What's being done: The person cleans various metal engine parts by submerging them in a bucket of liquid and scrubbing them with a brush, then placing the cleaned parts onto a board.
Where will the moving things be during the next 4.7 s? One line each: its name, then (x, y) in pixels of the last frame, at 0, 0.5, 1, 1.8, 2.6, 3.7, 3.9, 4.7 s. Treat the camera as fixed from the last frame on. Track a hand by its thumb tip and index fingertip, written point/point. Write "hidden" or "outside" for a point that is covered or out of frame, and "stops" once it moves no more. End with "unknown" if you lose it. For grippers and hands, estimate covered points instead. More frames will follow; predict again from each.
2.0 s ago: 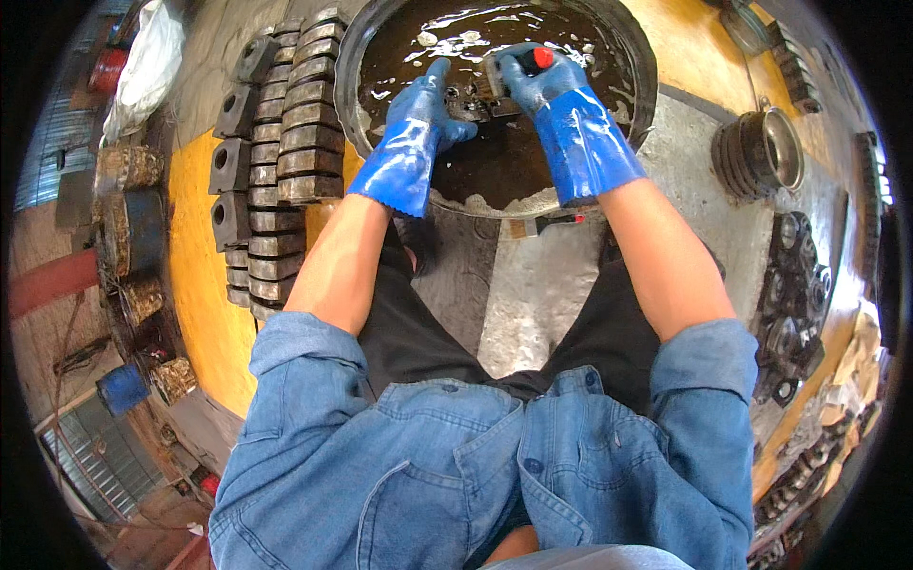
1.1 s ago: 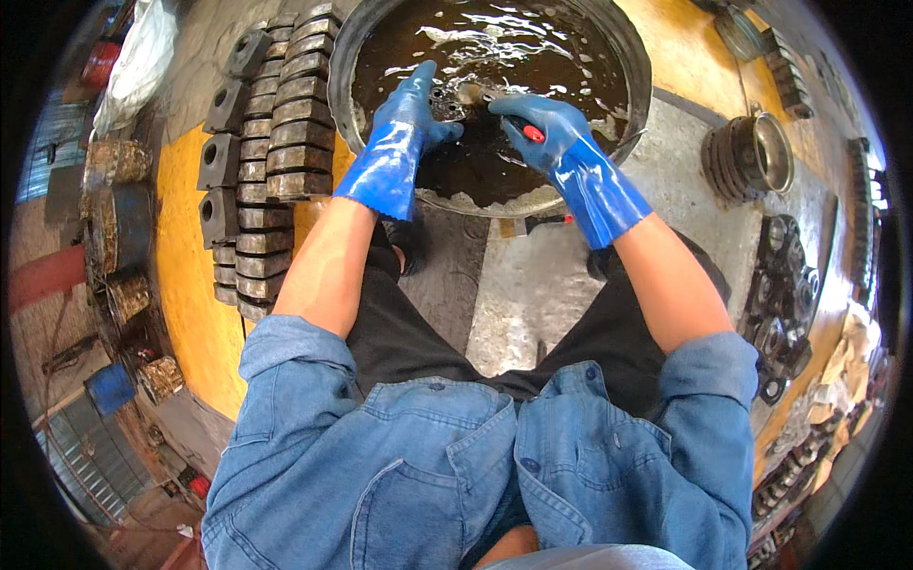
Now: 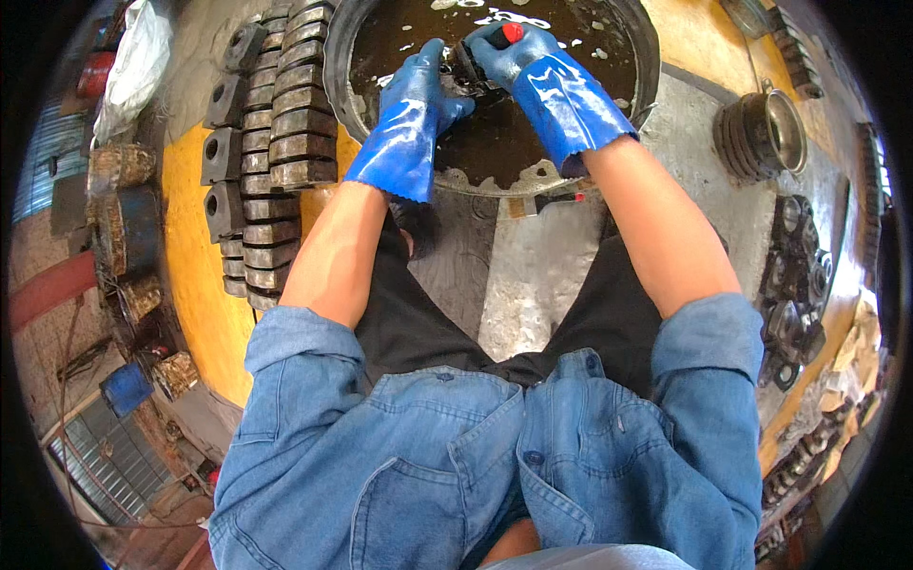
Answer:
metal engine bearing cap: (459, 80) (475, 78) (471, 78) (468, 97) (472, 96) (454, 94) (466, 87) (458, 86)
brush with red-tipped handle: (485, 48) (559, 96) (540, 67) (506, 65) (500, 41) (519, 61) (533, 51) (520, 106)
left hand: (468, 102)/(440, 45) (468, 100)/(439, 43) (461, 107)/(430, 50) (465, 126)/(455, 52) (452, 129)/(442, 55) (444, 122)/(427, 55) (454, 119)/(436, 53) (454, 115)/(431, 54)
right hand: (468, 49)/(476, 49) (547, 91)/(554, 84) (515, 63)/(526, 70) (502, 23)/(516, 33) (509, 34)/(520, 44) (515, 59)/(516, 64) (521, 56)/(525, 58) (519, 109)/(505, 94)

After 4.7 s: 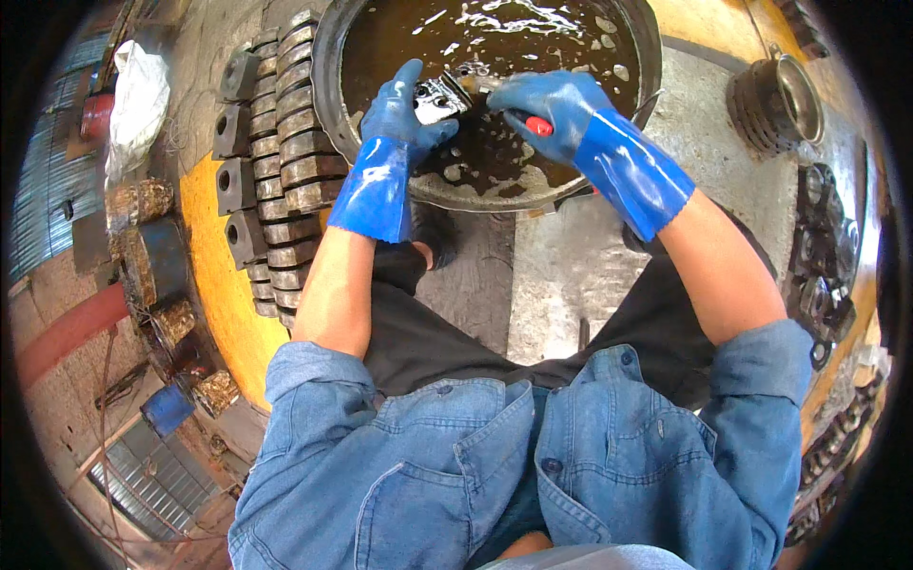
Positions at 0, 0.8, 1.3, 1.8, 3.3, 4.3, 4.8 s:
brush with red-tipped handle: (514, 113) (480, 124) (471, 129) (545, 64) (488, 67) (536, 88) (523, 48)
left hand: (450, 127)/(416, 67) (452, 125)/(413, 60) (456, 122)/(418, 54) (454, 119)/(411, 53) (468, 114)/(416, 46) (450, 120)/(410, 63) (430, 133)/(392, 73)
right hand: (512, 115)/(495, 102) (488, 120)/(465, 105) (492, 130)/(460, 114) (535, 60)/(528, 54) (468, 63)/(474, 60) (519, 84)/(526, 89) (519, 35)/(524, 44)

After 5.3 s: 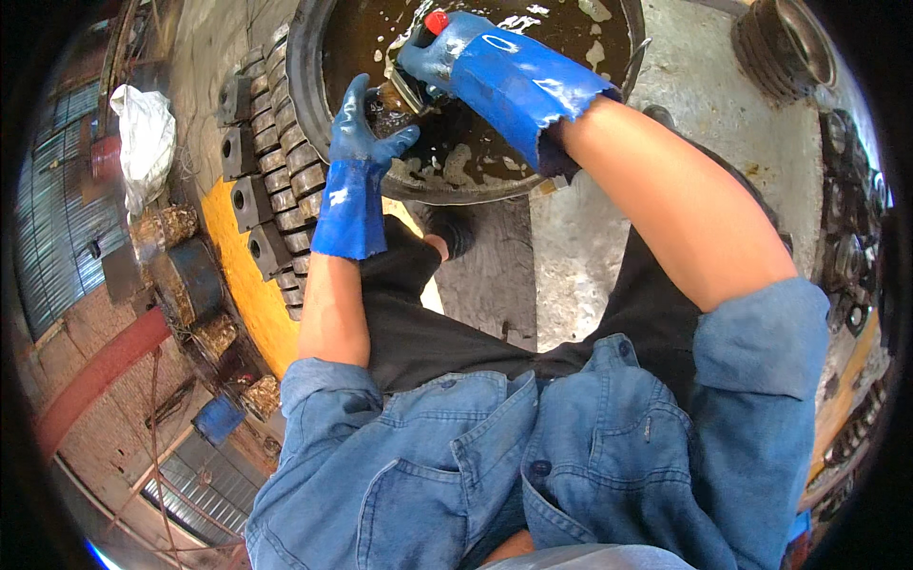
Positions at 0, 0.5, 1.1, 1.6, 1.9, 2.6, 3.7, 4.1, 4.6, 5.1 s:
metal engine bearing cap: (399, 103) (415, 96) (420, 97) (420, 92) (426, 89) (434, 85) (418, 118) (438, 95) (440, 70) (436, 84)
brush with red-tipped handle: (415, 68) (515, 90) (459, 71) (464, 97) (469, 92) (490, 57) (462, 88) (495, 52) (499, 42) (526, 30)
left hand: (413, 130)/(366, 75) (409, 131)/(364, 84) (421, 128)/(372, 77) (426, 128)/(377, 78) (426, 120)/(381, 72) (428, 115)/(381, 69) (372, 99)/(379, 106) (415, 119)/(387, 95) (400, 60)/(401, 62) (396, 38)/(399, 46)
right hand: (406, 51)/(423, 58) (499, 73)/(514, 73) (453, 75)/(435, 63) (482, 105)/(452, 94) (488, 102)/(454, 88) (483, 64)/(462, 48) (474, 85)/(460, 72) (502, 49)/(493, 38) (506, 47)/(499, 29) (518, 39)/(511, 22)

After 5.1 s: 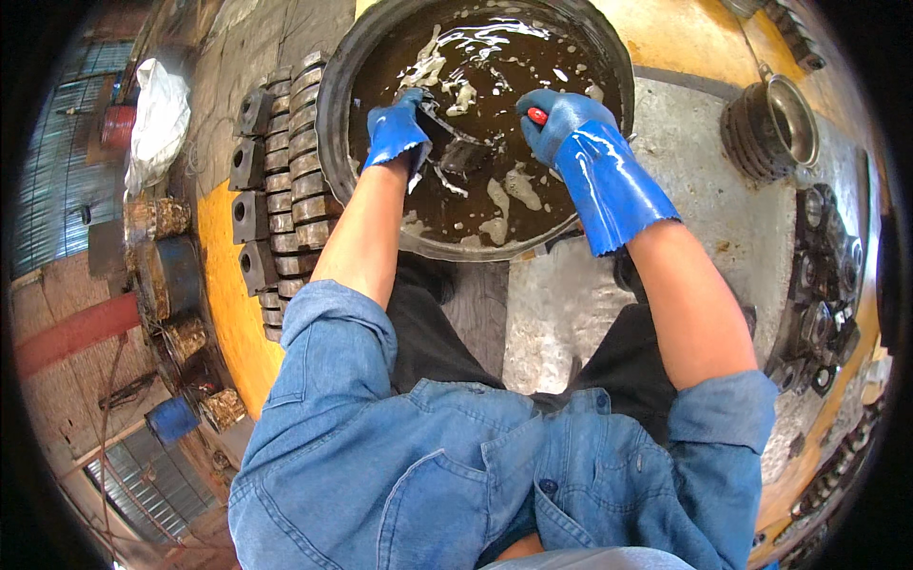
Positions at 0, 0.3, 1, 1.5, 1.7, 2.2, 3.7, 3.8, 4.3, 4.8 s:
metal engine bearing cap: (448, 147) (443, 155) (434, 156) (433, 154) (434, 157) (418, 166) (391, 162) (394, 159) (390, 159) (401, 157)
brush with red-tipped handle: (535, 115) (524, 114) (514, 113) (514, 114) (509, 112) (504, 139) (413, 136) (412, 128) (415, 136) (425, 136)
left hand: (422, 97)/(423, 105) (426, 109)/(410, 108) (402, 117)/(426, 121) (397, 121)/(428, 128) (410, 120)/(431, 116) (386, 122)/(404, 126) (369, 113)/(384, 105) (375, 107)/(388, 107) (373, 102)/(382, 104) (387, 98)/(394, 105)
right hand: (527, 123)/(524, 106) (522, 121)/(520, 106) (518, 117)/(516, 109) (519, 121)/(517, 116) (516, 120)/(515, 115) (505, 148)/(499, 138) (432, 144)/(401, 139) (429, 139)/(401, 131) (439, 142)/(414, 133) (444, 143)/(417, 133)

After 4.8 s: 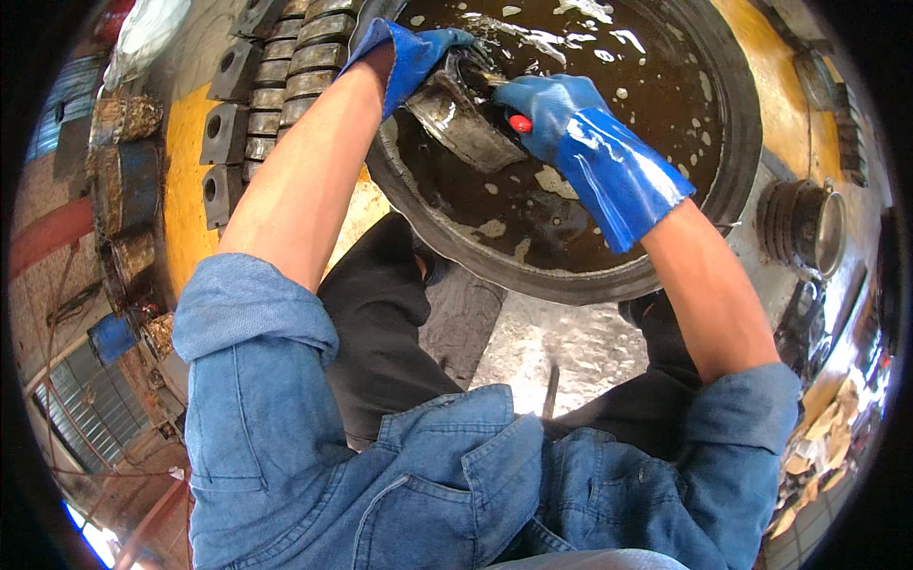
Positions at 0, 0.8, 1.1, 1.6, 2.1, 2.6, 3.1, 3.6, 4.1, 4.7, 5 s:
brush with red-tipped handle: (502, 101) (512, 98) (500, 96) (496, 86) (509, 118) (504, 99) (485, 95) (491, 106) (494, 114) (507, 99) (499, 106)
right hand: (525, 120)/(492, 93) (526, 117)/(508, 92) (524, 119)/(494, 94) (516, 101)/(477, 82) (532, 131)/(510, 116) (518, 125)/(496, 99) (499, 124)/(482, 96) (506, 132)/(496, 103) (520, 143)/(504, 122) (530, 124)/(505, 96) (526, 129)/(502, 103)

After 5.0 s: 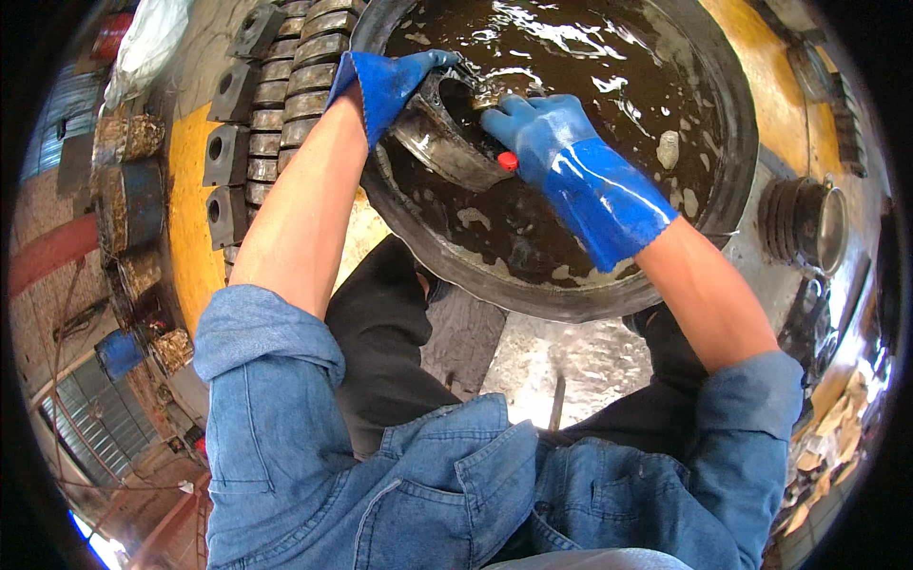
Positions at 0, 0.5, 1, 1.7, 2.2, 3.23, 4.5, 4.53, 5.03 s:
metal engine bearing cap: (448, 137) (441, 137) (454, 133) (447, 137) (449, 134) (458, 131) (453, 181) (459, 194) (469, 174)
brush with red-tipped handle: (494, 125) (479, 116) (494, 123) (503, 112) (490, 108) (508, 98) (522, 227) (525, 227) (537, 239)
left hand: (455, 62)/(457, 66) (455, 65)/(454, 67) (460, 59)/(453, 57) (452, 59)/(459, 51) (448, 61)/(459, 54) (470, 56)/(474, 57) (471, 126)/(496, 96) (475, 140)/(501, 99) (497, 115)/(484, 88)
right hand: (522, 147)/(496, 122) (497, 135)/(474, 113) (518, 142)/(496, 120) (518, 130)/(488, 109) (519, 137)/(489, 108) (532, 117)/(495, 90) (542, 231)/(546, 227) (547, 233)/(551, 227) (545, 261)/(552, 246)

